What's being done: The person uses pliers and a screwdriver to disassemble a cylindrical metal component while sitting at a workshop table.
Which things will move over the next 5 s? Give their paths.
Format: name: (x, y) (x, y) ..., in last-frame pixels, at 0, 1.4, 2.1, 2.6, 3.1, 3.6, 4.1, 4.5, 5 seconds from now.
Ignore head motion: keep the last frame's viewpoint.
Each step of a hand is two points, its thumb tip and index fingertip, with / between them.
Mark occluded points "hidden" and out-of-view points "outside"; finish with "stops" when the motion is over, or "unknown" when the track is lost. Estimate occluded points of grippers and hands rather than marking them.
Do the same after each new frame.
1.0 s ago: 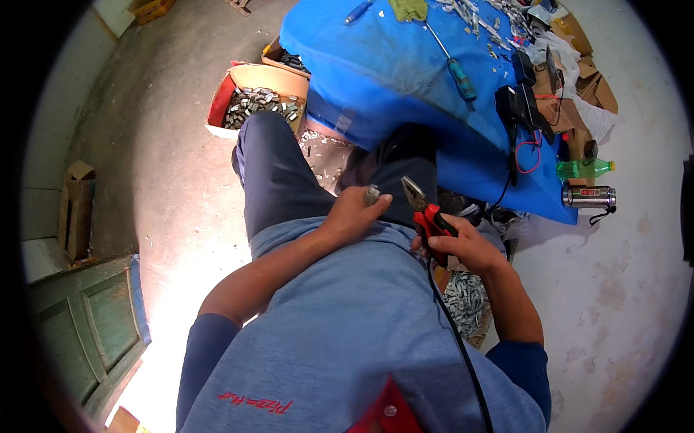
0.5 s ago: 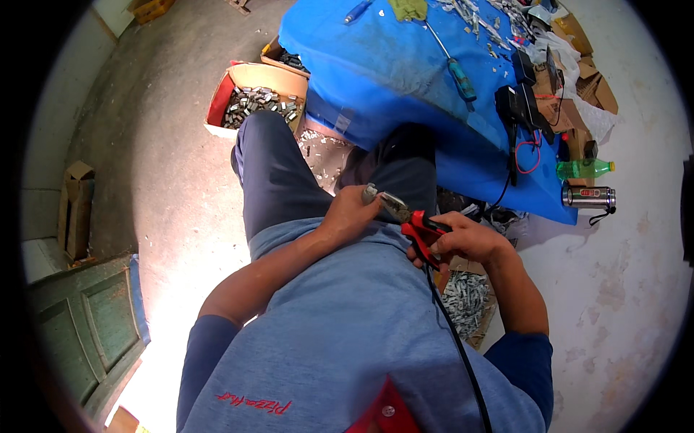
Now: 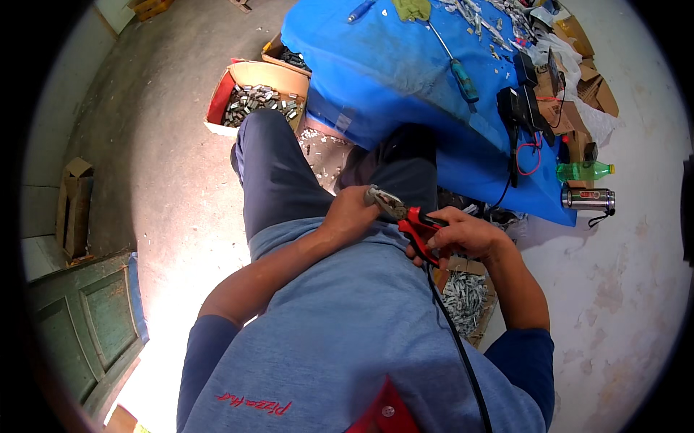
red and black handled pliers: (412, 222) (412, 222) (414, 215) (414, 203) (410, 204) (414, 214) (407, 220) (408, 216) (408, 214)
right hand: (432, 244)/(410, 234) (432, 240)/(410, 235) (428, 243)/(416, 232) (428, 229)/(430, 193) (424, 227)/(426, 193) (422, 241)/(414, 232) (425, 235)/(407, 231) (426, 229)/(407, 228) (425, 225)/(407, 226)

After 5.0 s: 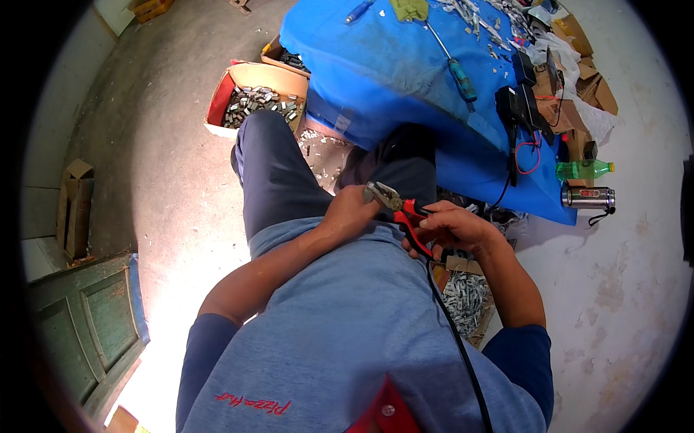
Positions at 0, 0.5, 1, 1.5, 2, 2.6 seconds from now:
left hand: (382, 199)/(377, 201) (382, 197)/(375, 208) (386, 198)/(377, 211) (384, 198)/(372, 212) (388, 208)/(380, 216) (381, 202)/(383, 209)
right hand: (424, 224)/(407, 226) (425, 234)/(416, 222) (426, 233)/(425, 202) (430, 226)/(422, 201) (427, 222)/(415, 202) (431, 231)/(422, 222)

